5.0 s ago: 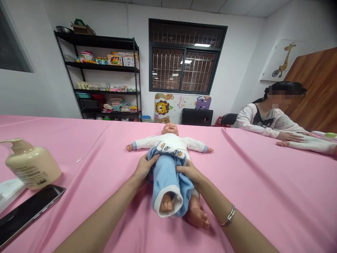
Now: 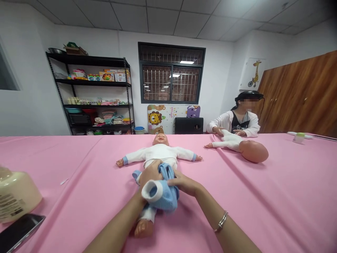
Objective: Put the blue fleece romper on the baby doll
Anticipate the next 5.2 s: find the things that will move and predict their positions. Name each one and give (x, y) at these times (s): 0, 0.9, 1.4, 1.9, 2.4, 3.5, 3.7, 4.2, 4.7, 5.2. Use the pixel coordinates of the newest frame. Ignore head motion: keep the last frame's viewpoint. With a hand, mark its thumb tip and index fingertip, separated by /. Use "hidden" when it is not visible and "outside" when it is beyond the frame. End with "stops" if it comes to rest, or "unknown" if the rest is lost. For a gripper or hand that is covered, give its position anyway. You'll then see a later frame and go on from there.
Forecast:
blue fleece romper: (164, 188) (165, 180) (164, 191) (161, 190) (164, 189) (162, 188) (162, 186) (167, 184) stops
baby doll in white top with blue cuffs: (161, 157) (159, 159) (161, 160) (160, 159) (161, 158) (161, 158) (161, 158) (161, 159) (162, 158) (164, 163)
left hand: (164, 170)/(164, 169) (167, 187)/(170, 158) (159, 179)/(165, 178) (156, 171)/(162, 170) (165, 173)/(166, 171) (161, 168)/(161, 166) (159, 165)/(161, 162) (166, 171)/(163, 167) (155, 168)/(155, 161) (152, 165)/(151, 163)
right hand: (166, 183)/(159, 167) (174, 161)/(169, 159) (171, 169)/(165, 170) (173, 176)/(169, 173) (173, 170)/(171, 167) unknown

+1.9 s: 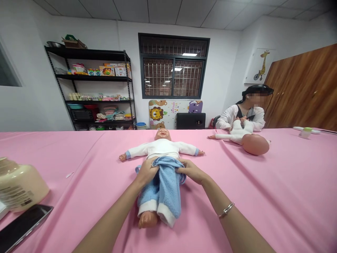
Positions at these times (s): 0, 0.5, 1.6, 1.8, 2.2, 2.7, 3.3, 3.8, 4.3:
blue fleece romper: (164, 184) (167, 183) (164, 182) (164, 181) (169, 178) (167, 176) (167, 177) (167, 173) (168, 186)
baby doll in white top with blue cuffs: (163, 154) (163, 153) (163, 153) (163, 153) (163, 154) (164, 153) (166, 158) (166, 158) (166, 168)
left hand: (159, 165)/(165, 165) (167, 168)/(169, 166) (163, 162)/(164, 161) (161, 160)/(163, 157) (169, 165)/(166, 162) (157, 162)/(157, 156) (154, 159)/(154, 158) (149, 155)/(154, 158) (142, 158)/(147, 159)

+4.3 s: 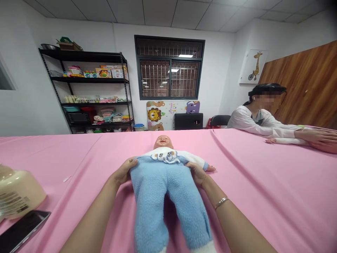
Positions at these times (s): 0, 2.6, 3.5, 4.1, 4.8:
blue fleece romper: (166, 186) (173, 191) (172, 192) (172, 192) (169, 191)
left hand: (141, 160)/(146, 160) (162, 164)/(162, 167) (148, 156)/(150, 163) (148, 165)/(152, 165) (142, 155)/(141, 163)

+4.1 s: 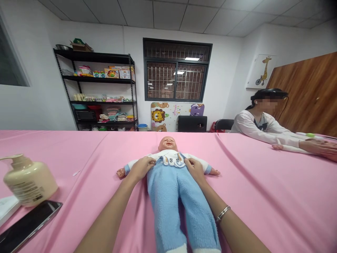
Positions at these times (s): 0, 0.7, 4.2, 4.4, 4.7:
blue fleece romper: (176, 192) (174, 191) (173, 198) stops
left hand: (154, 165)/(157, 164) (149, 154)/(147, 162) unknown
right hand: (185, 159)/(183, 164) (183, 161)/(181, 165) (143, 152)/(149, 157) (146, 161)/(152, 158) (149, 169)/(155, 160)

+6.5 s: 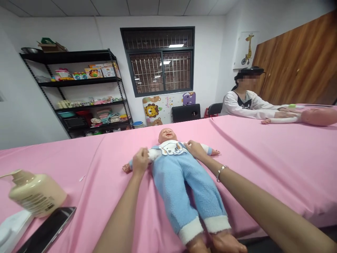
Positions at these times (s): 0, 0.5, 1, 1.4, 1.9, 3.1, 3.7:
left hand: (146, 151)/(146, 154) (153, 151)/(152, 156) (189, 148)/(191, 151) (181, 145)/(180, 139) (184, 144)/(185, 136) (190, 145)/(192, 137) (187, 148)/(185, 147)
right hand: (185, 144)/(186, 147) (187, 154)/(187, 150) (192, 143)/(190, 149) (198, 152)/(200, 142) (203, 139)/(217, 128) (194, 148)/(186, 142) (191, 142)/(189, 139)

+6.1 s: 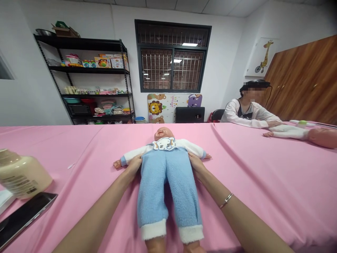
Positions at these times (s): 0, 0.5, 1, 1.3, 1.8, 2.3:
right hand: (182, 154)/(178, 155) (182, 151)/(177, 153) (187, 149)/(186, 154) (182, 151)/(188, 158) (183, 152)/(185, 154) (176, 156)/(175, 153)

